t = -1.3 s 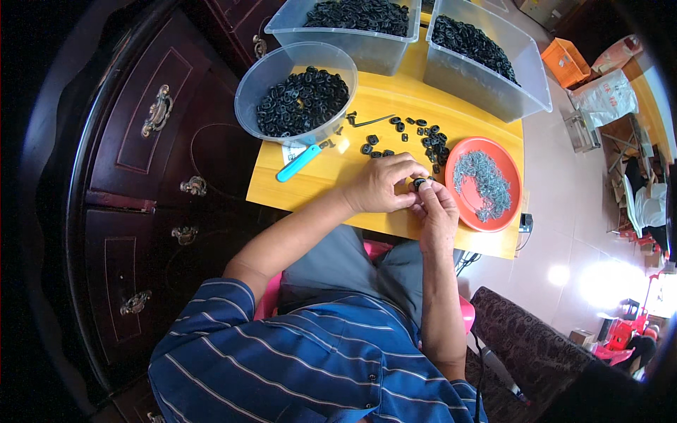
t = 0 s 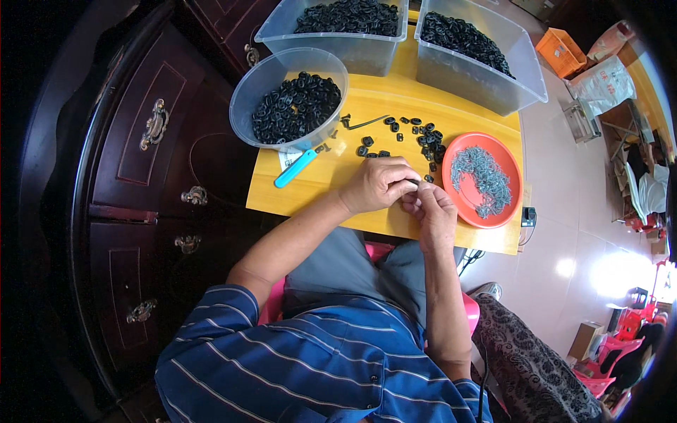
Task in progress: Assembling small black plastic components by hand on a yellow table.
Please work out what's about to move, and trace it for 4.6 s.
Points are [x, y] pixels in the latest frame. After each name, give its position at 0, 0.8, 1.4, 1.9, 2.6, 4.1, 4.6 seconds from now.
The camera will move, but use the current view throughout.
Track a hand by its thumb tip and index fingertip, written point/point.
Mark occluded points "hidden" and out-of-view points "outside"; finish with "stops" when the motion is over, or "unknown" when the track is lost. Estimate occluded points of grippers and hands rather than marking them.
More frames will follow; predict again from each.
left hand: [414, 185]/[416, 180] [409, 187]/[426, 174] [411, 189]/[422, 177] [400, 192]/[408, 181] [420, 186]/[419, 177] [472, 200]/[473, 196] [474, 199]/[474, 195]
right hand: [426, 183]/[412, 186] [419, 185]/[413, 187] [424, 184]/[415, 187] [416, 188]/[408, 192] [429, 204]/[424, 203] [439, 218]/[442, 222] [438, 218]/[441, 222]

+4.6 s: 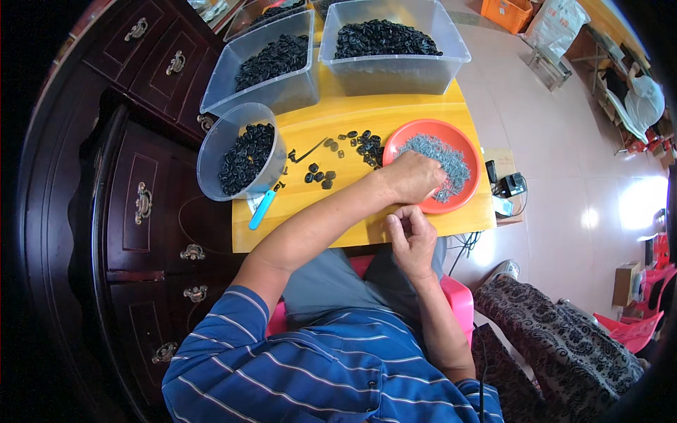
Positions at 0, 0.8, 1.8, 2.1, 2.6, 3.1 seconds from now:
tiny metal pin: hidden [367, 180] [370, 198] [370, 199] hidden hidden
left hand: [432, 186]/[432, 182] [362, 180]/[363, 177] [366, 195]/[367, 184] [366, 197]/[367, 184] [367, 197]/[370, 185] [338, 174]/[342, 160]
right hand: [394, 216]/[398, 219] [392, 205]/[391, 198] [380, 203]/[381, 196] [380, 203]/[380, 196] [377, 206]/[378, 202] [382, 204]/[382, 197]

